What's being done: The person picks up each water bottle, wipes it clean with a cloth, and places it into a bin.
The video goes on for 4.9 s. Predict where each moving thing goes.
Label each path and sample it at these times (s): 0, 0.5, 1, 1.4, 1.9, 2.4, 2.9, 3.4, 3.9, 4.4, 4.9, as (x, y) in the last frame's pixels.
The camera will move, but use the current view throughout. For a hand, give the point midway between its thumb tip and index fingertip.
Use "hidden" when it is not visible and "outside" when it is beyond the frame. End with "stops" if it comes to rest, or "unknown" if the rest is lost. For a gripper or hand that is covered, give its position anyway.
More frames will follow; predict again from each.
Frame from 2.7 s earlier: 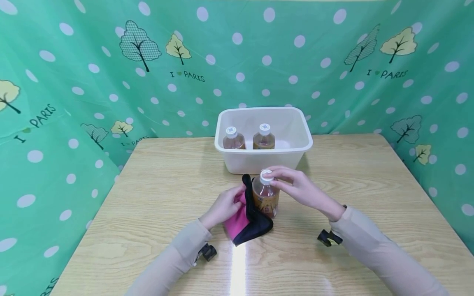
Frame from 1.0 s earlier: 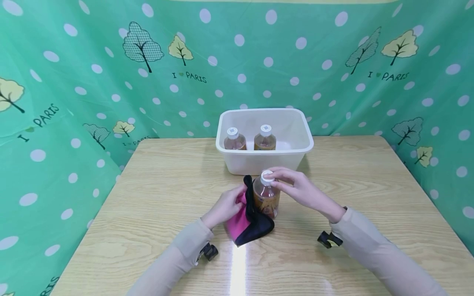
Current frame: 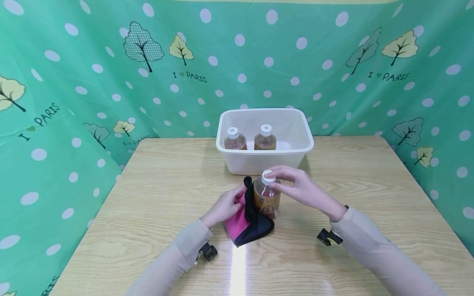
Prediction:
pink cloth with black trim: (246, 218) (242, 216) (241, 216) (241, 215) (241, 214) (243, 213) (245, 210) (248, 208) (248, 212) (247, 218) (247, 217)

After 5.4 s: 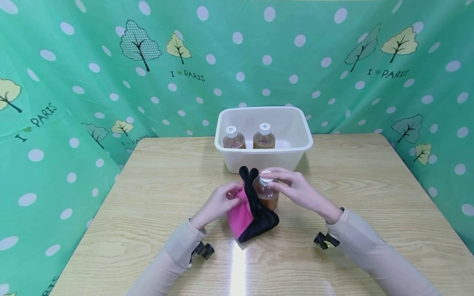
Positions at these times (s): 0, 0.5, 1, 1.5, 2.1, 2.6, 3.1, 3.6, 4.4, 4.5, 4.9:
pink cloth with black trim: (248, 210) (249, 210) (247, 215) (246, 218) (247, 212) (248, 208) (247, 213) (246, 215) (244, 217) (244, 217) (239, 217)

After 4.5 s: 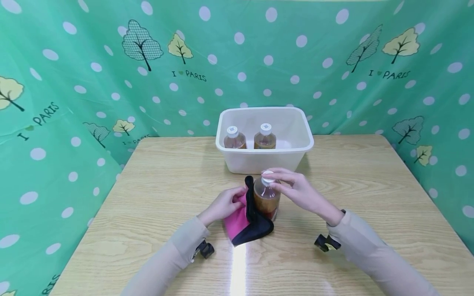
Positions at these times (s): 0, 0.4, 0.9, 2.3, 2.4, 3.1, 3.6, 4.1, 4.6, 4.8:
white-capped bottle of amber drink: (267, 198) (268, 195) (277, 176) (298, 112) (298, 111) (297, 120) (296, 126) (295, 132) (294, 135) (293, 137)
pink cloth with black trim: (245, 217) (240, 217) (236, 218) stops
left hand: (243, 200) (236, 201) (230, 202) stops
right hand: (265, 182) (268, 175) (279, 150) (307, 70) (308, 70) (302, 84) (299, 93) (297, 103) (294, 113) (293, 117)

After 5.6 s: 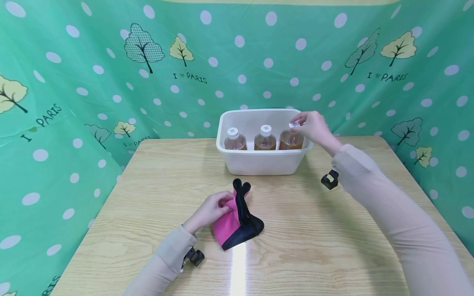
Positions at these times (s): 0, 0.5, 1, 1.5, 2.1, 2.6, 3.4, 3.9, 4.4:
pink cloth with black trim: (236, 220) (236, 219) (237, 220) (236, 219) (228, 215) (222, 211) (221, 211) (222, 209) hidden
left hand: (230, 206) (230, 205) (230, 205) (230, 205) (225, 203) (220, 198) (221, 199) (224, 205) unknown
right hand: (289, 126) (289, 129) (292, 128) (296, 124) (307, 135) (314, 153) (318, 174) (318, 181) unknown

